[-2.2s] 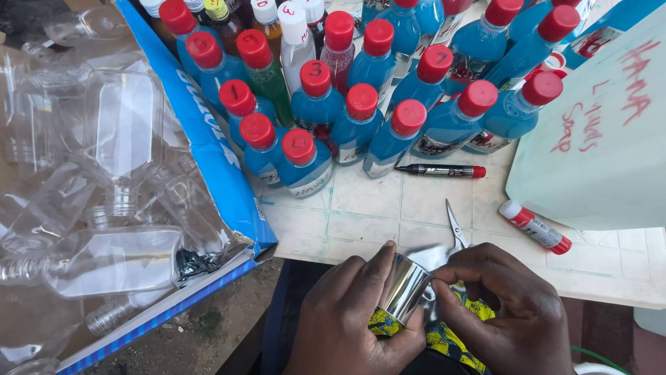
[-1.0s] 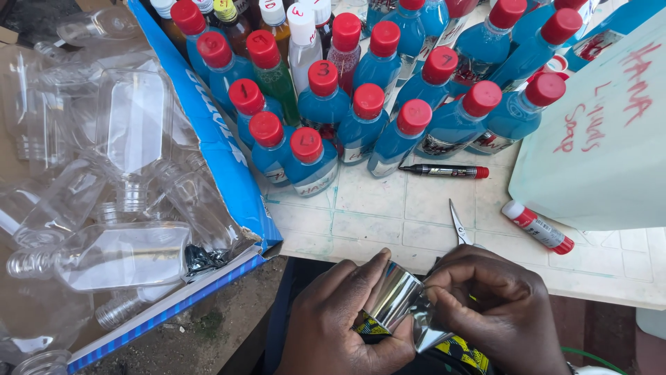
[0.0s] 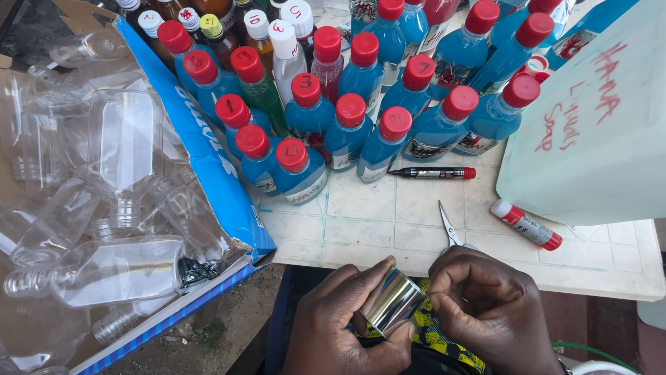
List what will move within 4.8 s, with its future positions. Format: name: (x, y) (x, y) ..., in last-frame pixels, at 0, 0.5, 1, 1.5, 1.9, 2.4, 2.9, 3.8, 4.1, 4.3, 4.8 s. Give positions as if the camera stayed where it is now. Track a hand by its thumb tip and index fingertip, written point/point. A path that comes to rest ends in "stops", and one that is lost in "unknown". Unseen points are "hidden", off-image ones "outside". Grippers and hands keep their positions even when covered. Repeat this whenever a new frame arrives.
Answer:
silver foil roll: (392, 302) (391, 301) (392, 296) (385, 284) (382, 283) (375, 275) (378, 279) (382, 284) (387, 286) (386, 285) (391, 288)
left hand: (401, 330)/(395, 257) (395, 322)/(386, 256) (402, 324)/(393, 253) (399, 303)/(393, 249) (397, 303)/(393, 255) (380, 282)/(390, 251) (388, 294)/(399, 271) (393, 303)/(396, 264) (396, 303)/(407, 285) (396, 300)/(409, 271) (404, 308)/(396, 259)
right hand: (430, 292)/(436, 300) (422, 295)/(430, 304) (427, 286)/(430, 295) (430, 279)/(428, 282) (419, 282)/(421, 287) (429, 275)/(429, 276) (410, 278)/(412, 278) (417, 281)/(423, 291) (424, 280)/(429, 290) (437, 277)/(436, 278) (428, 284)/(434, 295)

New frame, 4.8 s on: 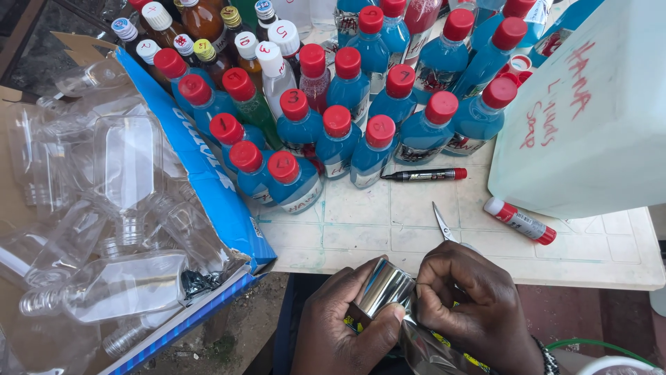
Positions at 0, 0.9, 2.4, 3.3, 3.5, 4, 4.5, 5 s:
silver foil roll: (385, 291) (383, 281) (368, 283) (363, 273) (355, 261) (364, 239) (402, 205) (403, 198)
left hand: (396, 309)/(389, 262) (383, 299)/(404, 261) (355, 286)/(374, 262) (372, 277)/(379, 269) (371, 267)/(368, 247) (378, 250)/(357, 224) (401, 224)/(395, 196) (396, 212)/(389, 191)
right hand: (420, 285)/(426, 295) (424, 276)/(432, 282) (406, 260)/(400, 265) (454, 262)/(448, 263) (461, 254)/(454, 253) (466, 253)/(464, 257) (470, 279)/(466, 281) (445, 293)/(442, 299)

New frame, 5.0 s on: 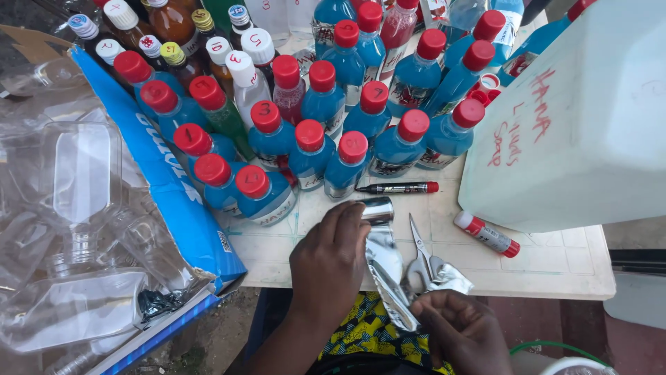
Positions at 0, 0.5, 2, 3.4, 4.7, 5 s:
grey-handled scissors: (420, 248) (420, 248) (420, 248) (447, 283) (397, 301) (404, 306)
left hand: (367, 227)/(360, 206) (382, 305)/(381, 310) (383, 330)/(388, 325) (383, 354)/(396, 341) stops
right hand: (414, 306)/(412, 312) (392, 325)/(391, 327) (400, 329)/(398, 301) (459, 301)/(461, 267) (423, 323)/(411, 291) (427, 318)/(420, 289)

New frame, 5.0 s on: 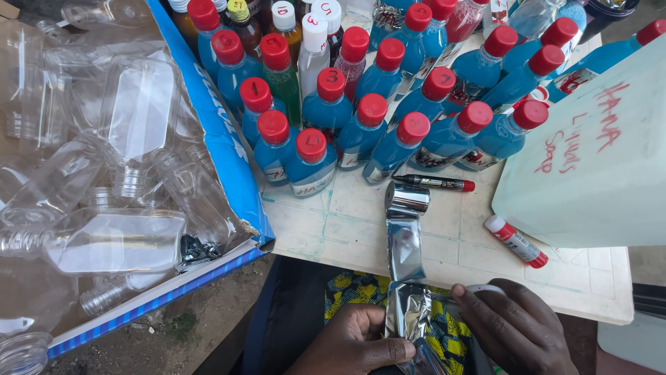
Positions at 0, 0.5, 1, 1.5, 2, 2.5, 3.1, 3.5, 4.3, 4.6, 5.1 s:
grey-handled scissors: (445, 297) (434, 289) (490, 254) (472, 248) stops
strip of silver foil: (410, 321) (410, 322) (399, 325) (406, 338) (408, 326) (395, 308) hidden hidden hidden hidden hidden
left hand: (413, 346)/(422, 334) (414, 350)/(422, 339) (403, 341)/(403, 330) (399, 329)/(392, 317) (401, 326)/(403, 312) (361, 323)/(383, 299) (185, 258)/(206, 258) (212, 259)/(188, 214) (401, 285)/(404, 258) (411, 249)/(417, 205) (396, 262)/(424, 216)
right hand: (459, 314)/(460, 284) (442, 311)/(443, 279) (495, 280)/(518, 268) (487, 277)/(490, 246) (416, 321)/(417, 316) (417, 323)/(403, 285) (439, 303)/(423, 279) (462, 266)/(453, 252) (435, 227)/(465, 218) (435, 226)/(465, 209) (436, 281)/(430, 265)

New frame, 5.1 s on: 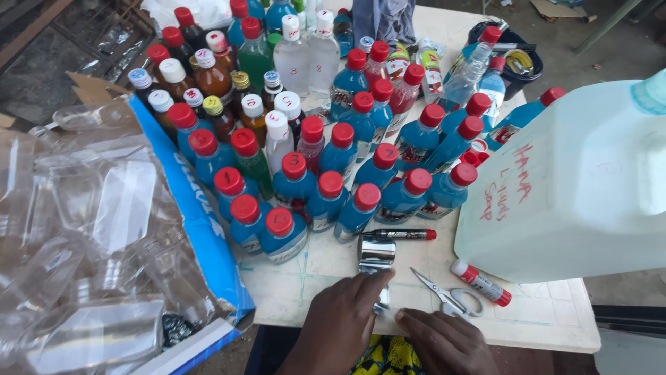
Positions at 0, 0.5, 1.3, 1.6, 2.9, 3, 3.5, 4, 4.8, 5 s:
silver foil roll: (377, 251) (382, 251) (382, 251) (382, 251) (372, 299) (357, 302) (349, 305) (341, 307) (337, 311) (337, 312)
red and grey glue stick: (482, 283) (481, 278) (445, 330) (445, 324) (456, 293) (440, 281) (427, 257) (415, 271) (374, 271) (386, 266)
left hand: (374, 314)/(393, 268) (382, 328)/(381, 317) (395, 328)/(395, 324) (408, 344)/(409, 332) (378, 326)/(374, 275) (365, 329)/(358, 280) (363, 327)/(341, 282) (356, 330)/(335, 280) (352, 337)/(334, 284) (349, 336)/(332, 283)
right hand: (410, 330)/(402, 315) (485, 292)/(492, 275) (433, 313)/(423, 325) (405, 321)/(413, 324) (423, 292)/(442, 291) (412, 282)/(429, 281) (406, 259)/(421, 253) (409, 287)/(426, 255) (381, 280)/(381, 255) (396, 276)/(394, 251)

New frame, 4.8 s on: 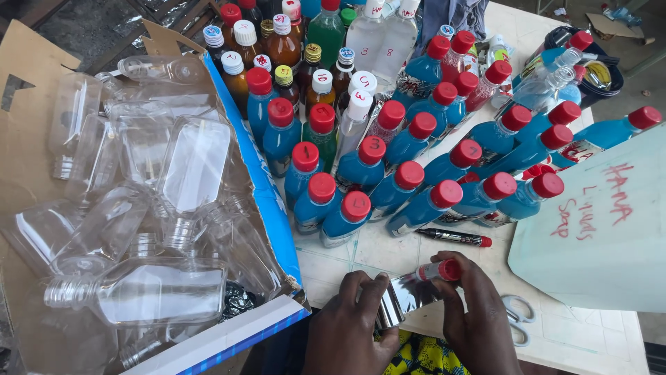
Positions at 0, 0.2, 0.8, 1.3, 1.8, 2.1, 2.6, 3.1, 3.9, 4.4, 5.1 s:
red and grey glue stick: (437, 272) (452, 268) (428, 285) (462, 280) (421, 304) (479, 288) (431, 302) (478, 290) (499, 278) (476, 263) (446, 268)
right hand: (440, 282)/(442, 256) (457, 280)/(458, 254) (429, 298)/(435, 271) (464, 290)/(471, 267) (421, 313)/(423, 290) (478, 296)/(485, 275) (429, 313)/(434, 287) (470, 298)/(478, 276) (490, 286)/(504, 267) (473, 272)/(484, 250) (446, 280)/(451, 257)

